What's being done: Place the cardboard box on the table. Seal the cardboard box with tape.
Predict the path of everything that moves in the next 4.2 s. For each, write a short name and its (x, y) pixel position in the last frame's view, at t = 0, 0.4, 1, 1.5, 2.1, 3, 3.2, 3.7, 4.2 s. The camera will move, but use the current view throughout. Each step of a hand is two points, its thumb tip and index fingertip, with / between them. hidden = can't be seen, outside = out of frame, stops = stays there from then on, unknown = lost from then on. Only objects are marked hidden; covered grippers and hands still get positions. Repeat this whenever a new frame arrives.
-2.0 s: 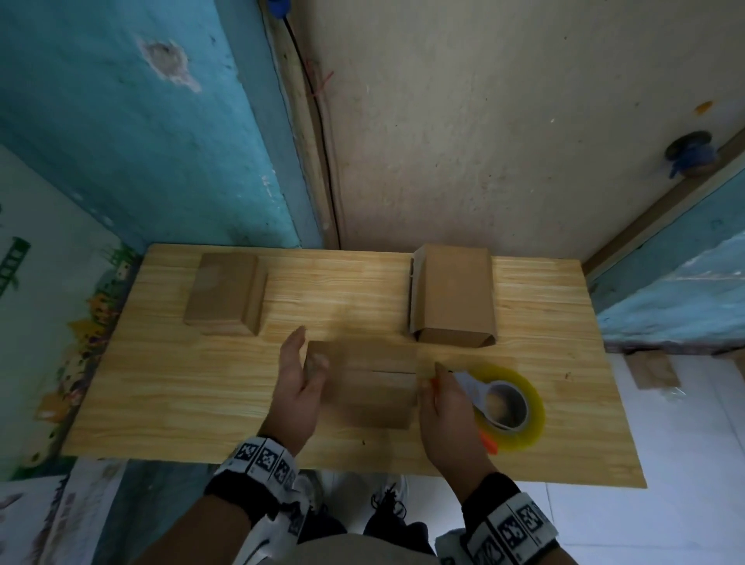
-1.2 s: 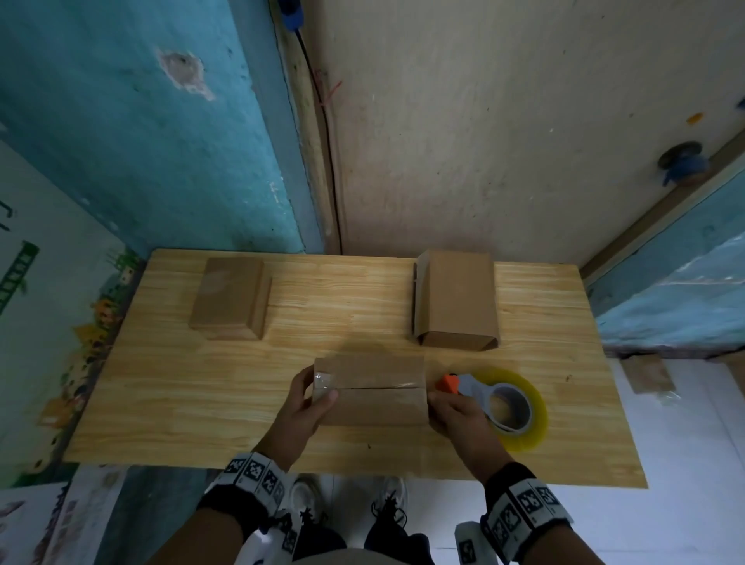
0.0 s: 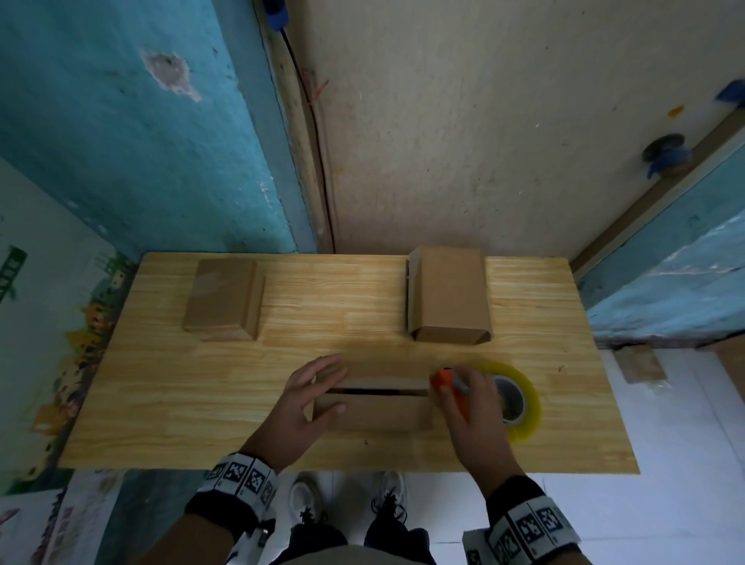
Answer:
brown cardboard box: (375, 395) (374, 396) (374, 395) (376, 411) (366, 421) (369, 424) (364, 423) (365, 423) (355, 420)
orange tape dispenser with tape roll: (488, 400) (486, 397) (442, 374) (390, 379) (384, 392) (379, 394) (377, 391) (349, 395) (331, 391)
left hand: (346, 405)/(348, 370) (342, 398)/(350, 374) (339, 403)/(353, 373) (337, 400)/(342, 395) (308, 370)/(327, 363) (333, 389)/(348, 386) (329, 386)/(336, 381) (315, 393)/(325, 391) (310, 390)/(320, 387)
right hand: (437, 386)/(450, 371) (474, 423)/(484, 391) (454, 367)/(454, 370) (391, 350)/(408, 375) (371, 368)/(396, 386) (370, 370)/(395, 386) (368, 368)/(394, 386) (327, 372)/(363, 389) (315, 375)/(344, 385)

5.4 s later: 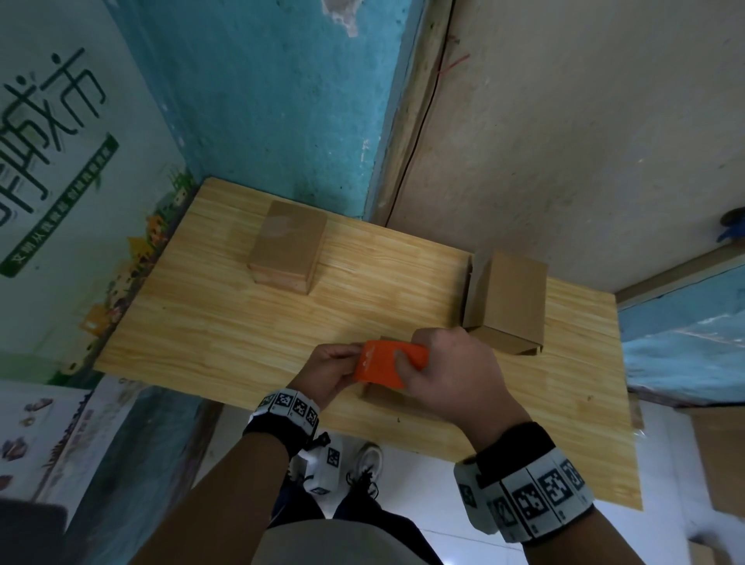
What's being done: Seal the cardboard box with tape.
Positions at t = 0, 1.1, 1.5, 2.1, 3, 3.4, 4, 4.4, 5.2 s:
brown cardboard box: (402, 396) (395, 397) (395, 395) (397, 397) (412, 397) (419, 396) (424, 399) (428, 398) (435, 379)
orange tape dispenser with tape roll: (398, 366) (395, 363) (396, 364) (395, 360) (409, 364) (424, 366) (428, 368) (431, 370) (485, 373)
left hand: (364, 358)/(375, 352) (367, 358)/(377, 354) (367, 383)/(377, 370) (386, 412)/(385, 344) (395, 404)/(395, 352) (394, 407)/(396, 378) (398, 418)/(405, 369) (406, 413)/(406, 377) (397, 413)/(381, 391)
right hand: (394, 349)/(420, 366) (384, 342)/(413, 355) (387, 343)/(415, 358) (390, 343)/(417, 355) (391, 363)/(418, 343) (408, 366)/(435, 362) (412, 367)/(439, 363) (413, 370)/(441, 365) (467, 366)/(485, 364)

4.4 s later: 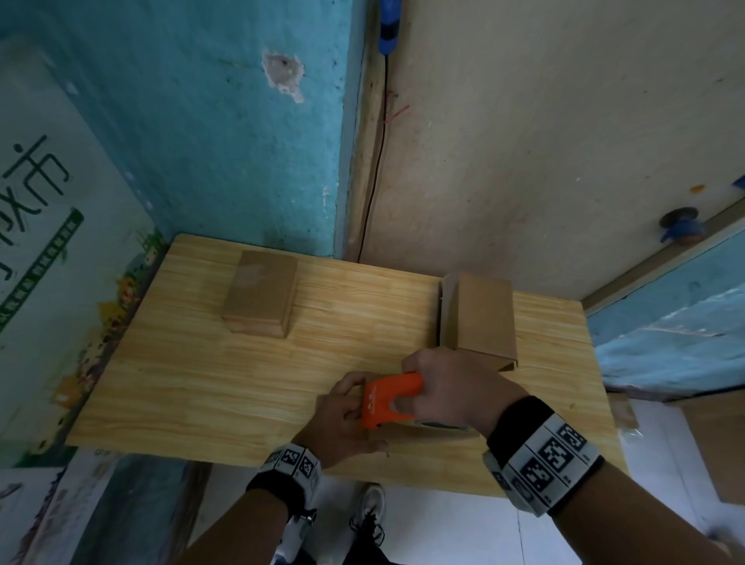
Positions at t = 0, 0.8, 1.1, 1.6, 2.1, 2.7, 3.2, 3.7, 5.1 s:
brown cardboard box: (411, 429) (416, 408) (413, 407) (413, 405) (410, 404) (401, 397) (403, 396) stops
orange tape dispenser with tape roll: (406, 401) (461, 396) (470, 398) (485, 400) (494, 398) (487, 393) (487, 391) (502, 398) (533, 413)
left hand: (391, 447)/(387, 410) (382, 448)/(364, 427) (385, 446)/(374, 412) (379, 447)/(365, 420) (367, 441)/(358, 418) (392, 435)/(356, 362) (441, 450)/(410, 374) (429, 437)/(410, 372) (447, 435)/(446, 383)
right hand: (389, 402)/(415, 394) (439, 393)/(458, 388) (449, 394)/(465, 391) (467, 399)/(476, 393) (477, 396)/(483, 390) (469, 390)/(483, 394) (465, 390)/(482, 391) (485, 400)/(486, 386) (508, 403)/(516, 413)

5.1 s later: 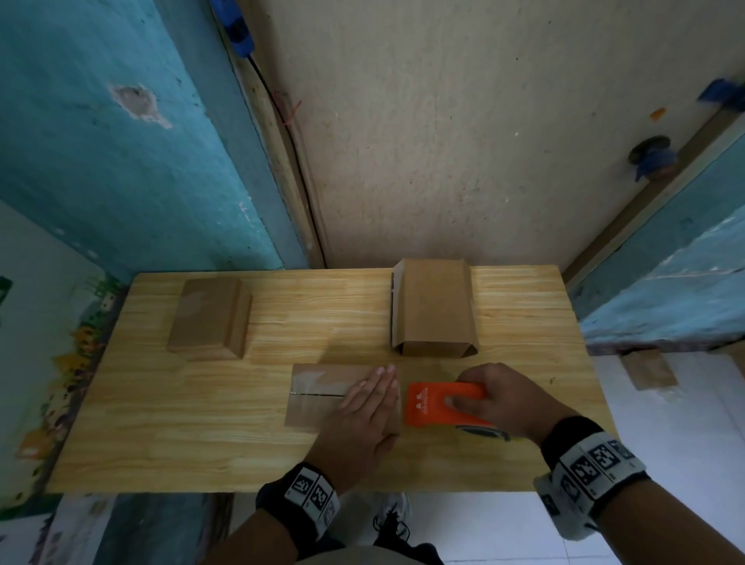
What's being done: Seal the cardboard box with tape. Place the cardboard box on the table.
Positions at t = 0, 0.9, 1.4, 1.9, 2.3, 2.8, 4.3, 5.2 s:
brown cardboard box: (343, 397) (340, 396) (344, 398) (346, 398) (337, 388) (338, 399) (285, 314) (282, 314)
orange tape dispenser with tape roll: (458, 407) (465, 405) (466, 422) stops
left hand: (397, 437)/(392, 381) (395, 432)/(393, 363) (301, 371)/(262, 354) (300, 366)/(318, 375) (271, 344)/(292, 368) (298, 390)/(290, 343) (261, 331)/(260, 320) (287, 309)/(284, 289)
right hand: (444, 397)/(460, 405) (424, 420)/(450, 415) (415, 404)/(440, 404) (378, 387)/(394, 376) (370, 369)/(387, 352) (353, 444)/(388, 349) (281, 340)/(298, 316) (371, 311)/(368, 295)

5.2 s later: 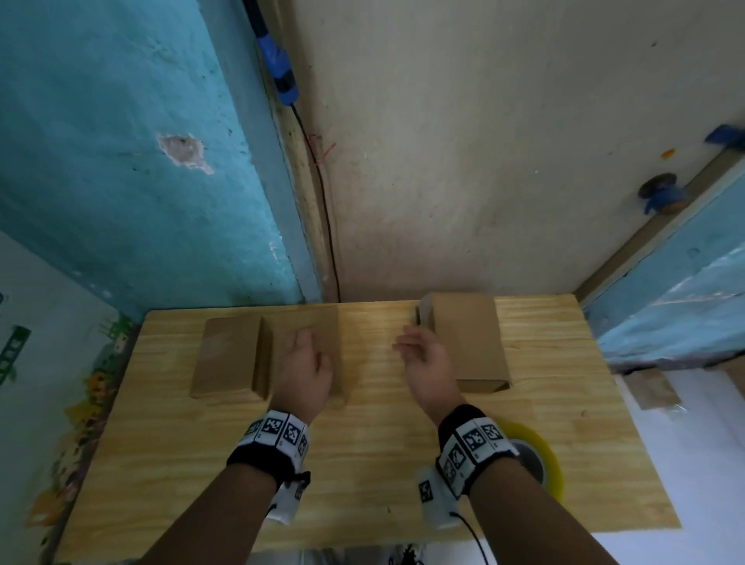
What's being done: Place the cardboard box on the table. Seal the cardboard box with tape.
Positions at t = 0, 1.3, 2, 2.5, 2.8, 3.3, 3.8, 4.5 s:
brown cardboard box: (466, 341) (436, 342) (408, 393) (378, 430) (366, 454) (385, 456) (387, 458) (390, 477)
orange tape dispenser with tape roll: (526, 463) (526, 463) (526, 463) (526, 463) (499, 475) (491, 458) (472, 438) (404, 449)
left hand: (322, 351)/(317, 329) (422, 369)/(401, 343) (391, 425)/(372, 371) (359, 465)/(364, 402) (350, 486)/(358, 424) (364, 502)/(385, 446) (367, 500)/(389, 447) (371, 498)/(384, 454)
right hand: (407, 350)/(402, 333) (439, 370)/(438, 381) (394, 398)/(389, 400) (362, 464)/(367, 471) (447, 458)/(481, 467) (473, 474)/(491, 471) (492, 441)/(480, 456) (391, 420)/(429, 458)

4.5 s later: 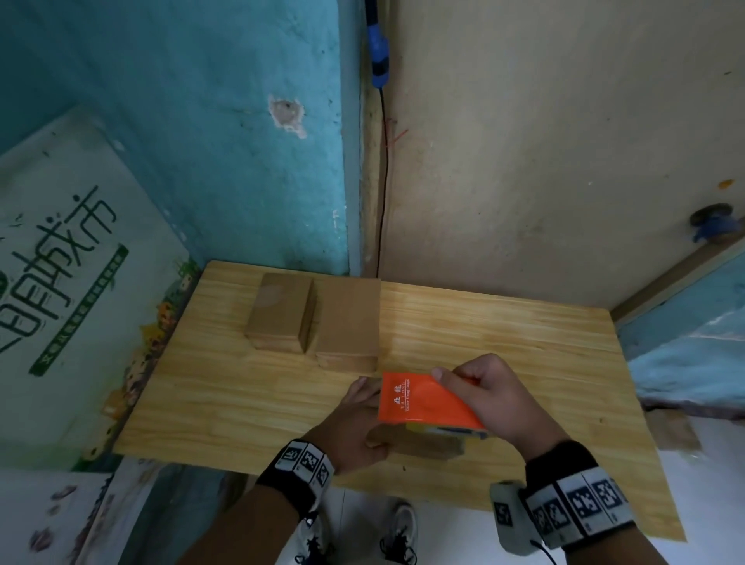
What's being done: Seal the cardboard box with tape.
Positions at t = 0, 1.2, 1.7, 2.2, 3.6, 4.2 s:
brown cardboard box: (413, 433) (402, 437) (403, 438) (400, 441) (403, 440) (396, 437)
orange tape dispenser with tape roll: (435, 403) (426, 403) (421, 405) (420, 404) (434, 405) (408, 404)
left hand: (396, 445)/(413, 410) (366, 399)/(378, 389) (357, 386)/(371, 388) (358, 379)/(368, 381) (367, 391)/(384, 388) (350, 398)/(343, 387)
right hand: (433, 369)/(461, 409) (416, 369)/(443, 409) (408, 372)/(440, 409) (405, 373)/(438, 411) (418, 369)/(436, 409) (381, 369)/(417, 404)

